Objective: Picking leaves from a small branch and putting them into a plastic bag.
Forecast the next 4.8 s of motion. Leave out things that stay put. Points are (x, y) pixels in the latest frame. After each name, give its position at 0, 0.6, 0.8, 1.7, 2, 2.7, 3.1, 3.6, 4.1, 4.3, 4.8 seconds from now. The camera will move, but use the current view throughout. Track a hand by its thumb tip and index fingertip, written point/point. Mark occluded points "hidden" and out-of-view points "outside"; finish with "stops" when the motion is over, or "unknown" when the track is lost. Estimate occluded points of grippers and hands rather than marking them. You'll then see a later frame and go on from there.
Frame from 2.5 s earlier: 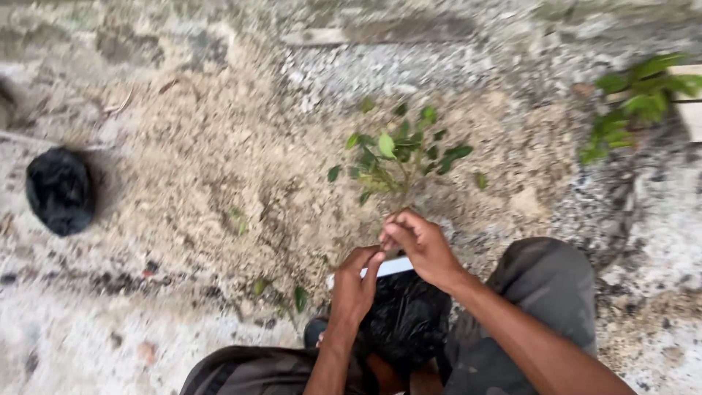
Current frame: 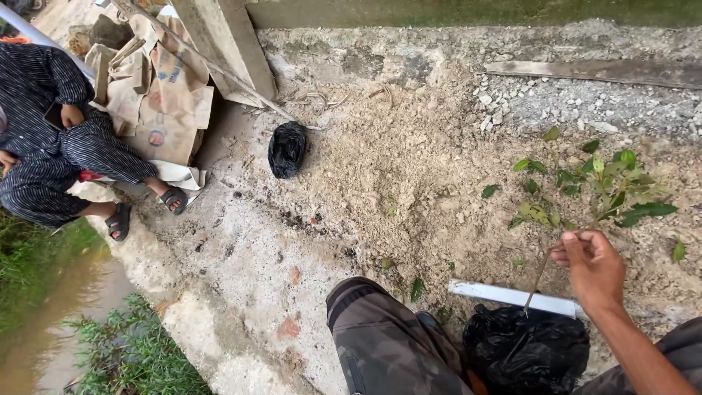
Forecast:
small leafy branch: (555, 228) (552, 229) (554, 232) (546, 235) (534, 227) (511, 225) (506, 238) (497, 238) stops
left hand: (433, 24)/outside (393, 102)/(394, 53) (416, 149)/(422, 112) (529, 322)/(552, 285) (501, 262)/(500, 233) (508, 261)/(502, 241) (504, 258)/(505, 253) (500, 261)/(499, 258) stops
right hand: (566, 242)/(565, 238) (570, 241)/(569, 238) (573, 242)/(571, 238) (578, 251)/(572, 248) (542, 248)/(541, 245) (504, 257)/(507, 260) (499, 263)/(499, 257) (511, 255)/(514, 258) (514, 257)/(515, 261) (517, 257)/(518, 263) (523, 254)/(523, 259)

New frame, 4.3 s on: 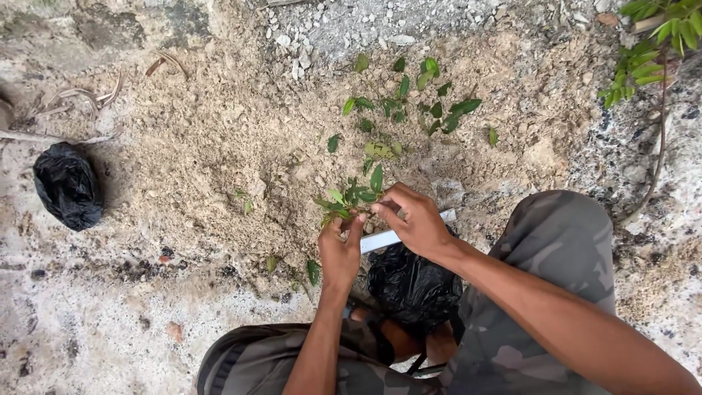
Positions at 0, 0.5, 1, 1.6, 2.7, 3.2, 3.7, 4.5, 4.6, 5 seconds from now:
small leafy branch: (351, 202) (355, 200) (378, 167) (360, 187) (359, 196) (361, 198) (366, 207) (351, 205) stops
left hand: (362, 221)/(363, 219) (364, 220)/(361, 213) (371, 228)/(369, 215) (364, 219)/(361, 208) (359, 220)/(358, 215) (362, 223)/(359, 215) (359, 218)/(364, 213) (347, 219)/(351, 215) stops
right hand: (380, 209)/(383, 214) (384, 203)/(385, 208) (401, 181)/(397, 181) (381, 204)/(381, 204) (376, 215)/(374, 215) (374, 213)/(372, 210) (401, 190)/(386, 182) (381, 201)/(384, 199) (381, 205)/(380, 207) (377, 213)/(375, 218)

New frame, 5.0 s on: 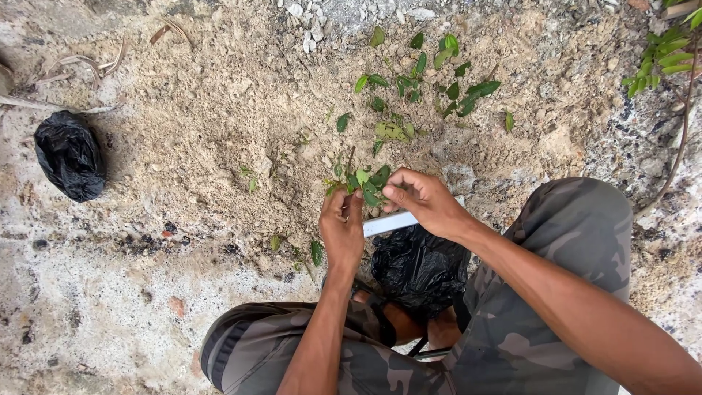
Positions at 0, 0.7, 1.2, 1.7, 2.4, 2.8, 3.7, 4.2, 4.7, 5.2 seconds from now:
small leafy branch: (360, 183) (363, 190) (360, 192) (364, 198) (366, 196) (366, 196) (358, 196) (350, 193) (345, 191) (345, 190)
small plucked leaf sprig: hidden hidden hidden hidden hidden hidden (396, 182) (388, 178) (440, 95) (448, 116)
left hand: (356, 198)/(360, 192) (376, 206)/(370, 193) (373, 207)/(366, 191) (381, 211)/(372, 193) (382, 208)/(379, 197) (379, 209)/(379, 198) (378, 206)/(373, 195) (372, 204)/(368, 192) (371, 201)/(362, 195) (370, 197)/(366, 193)
right hand: (390, 193)/(387, 199) (402, 177)/(393, 164) (396, 192)/(395, 191) (394, 190)/(392, 186) (396, 191)/(392, 189) (397, 192)/(391, 191) (390, 196)/(387, 194) (396, 187)/(393, 184) (453, 99)/(447, 100) (453, 122)/(447, 123)

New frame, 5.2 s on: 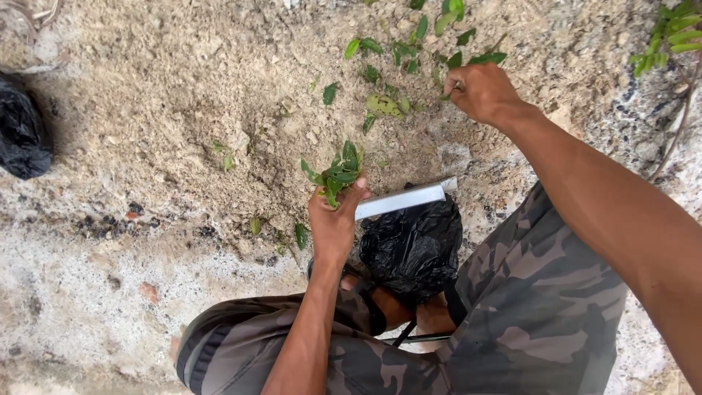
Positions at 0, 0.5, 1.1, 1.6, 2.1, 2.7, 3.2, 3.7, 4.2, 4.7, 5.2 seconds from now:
small leafy branch: (336, 176) (329, 171) (328, 168) (327, 168) (326, 168) (325, 168) (325, 168) (326, 168) (323, 165) (329, 167) (353, 177)
small plucked leaf sprig: (449, 91) hidden hidden hidden hidden hidden hidden hidden hidden (440, 112) (440, 112)
left hand: (365, 185)/(359, 179) (357, 179)/(356, 181) (354, 174)/(354, 171) (354, 174)/(356, 171) (352, 175)/(353, 172) (353, 175)/(354, 172) (352, 175)/(353, 173) (352, 176)/(353, 175) (351, 174)/(349, 169) (358, 181)/(346, 164) (369, 195)/(368, 212)
right hand: (454, 98)/(448, 99) (444, 104)/(447, 111) (445, 107)/(444, 110) (455, 109)/(441, 109) (454, 103)/(448, 112) (452, 107)/(448, 117) (449, 104)/(443, 112) (446, 103)/(429, 104) (436, 107)/(439, 104) (437, 142)/(427, 133) (394, 191)/(388, 178)

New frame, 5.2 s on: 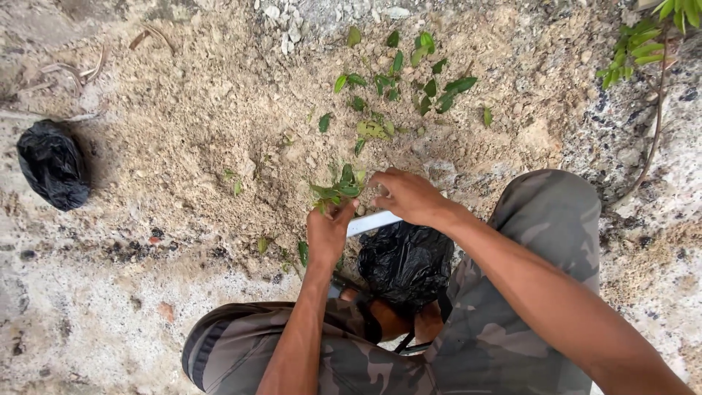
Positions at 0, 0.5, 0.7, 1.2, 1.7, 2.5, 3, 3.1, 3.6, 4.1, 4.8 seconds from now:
small leafy branch: (339, 190) (346, 183) (344, 184) (341, 182) (331, 182) (340, 181) (341, 185) (341, 185) (356, 169) (356, 169) (371, 155)
left hand: (354, 206)/(354, 221) (353, 204)/(355, 212) (352, 203)/(353, 203) (346, 203)/(348, 199) (342, 204)/(343, 200) (349, 202)/(348, 197) (352, 204)/(345, 195) (351, 207)/(347, 199) (345, 198)/(342, 184) (330, 195)/(335, 190) (360, 214)/(361, 189)
right hand: (376, 201)/(372, 190) (371, 196)/(369, 197) (368, 196)/(370, 198) (368, 193)/(367, 194) (383, 169)/(381, 170) (364, 194)/(362, 196) (366, 194)/(365, 198) (366, 195)/(365, 199) (373, 190)/(368, 190) (377, 187)/(373, 187) (379, 185)/(379, 186)

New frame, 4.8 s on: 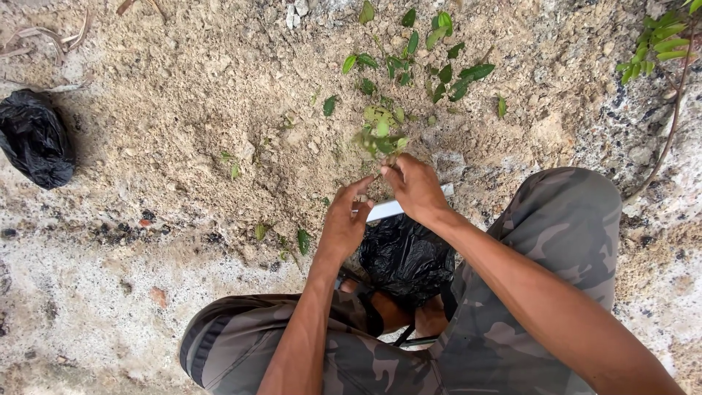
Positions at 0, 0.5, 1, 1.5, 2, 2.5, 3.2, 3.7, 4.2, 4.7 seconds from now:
small leafy branch: (383, 143) (388, 135) (388, 135) (389, 137) (386, 146) (385, 157) (382, 165) (387, 167) (385, 190) (392, 187)
left hand: (369, 205)/(370, 179) (362, 199)/(362, 178) (360, 194)/(359, 176) (338, 186)/(339, 169) (311, 180)/(311, 163) (313, 178)/(313, 163) (299, 179)/(301, 163) (299, 179)/(301, 163) (298, 179)/(301, 163) (291, 179)/(293, 164)
right hand: (389, 175)/(389, 176) (396, 166)/(398, 170) (395, 169)/(395, 173) (393, 169)/(395, 173) (390, 179)/(390, 180) (395, 184)/(393, 184) (395, 184)/(395, 194) (397, 186)/(396, 189) (400, 203)/(381, 175) (381, 185)/(369, 178)

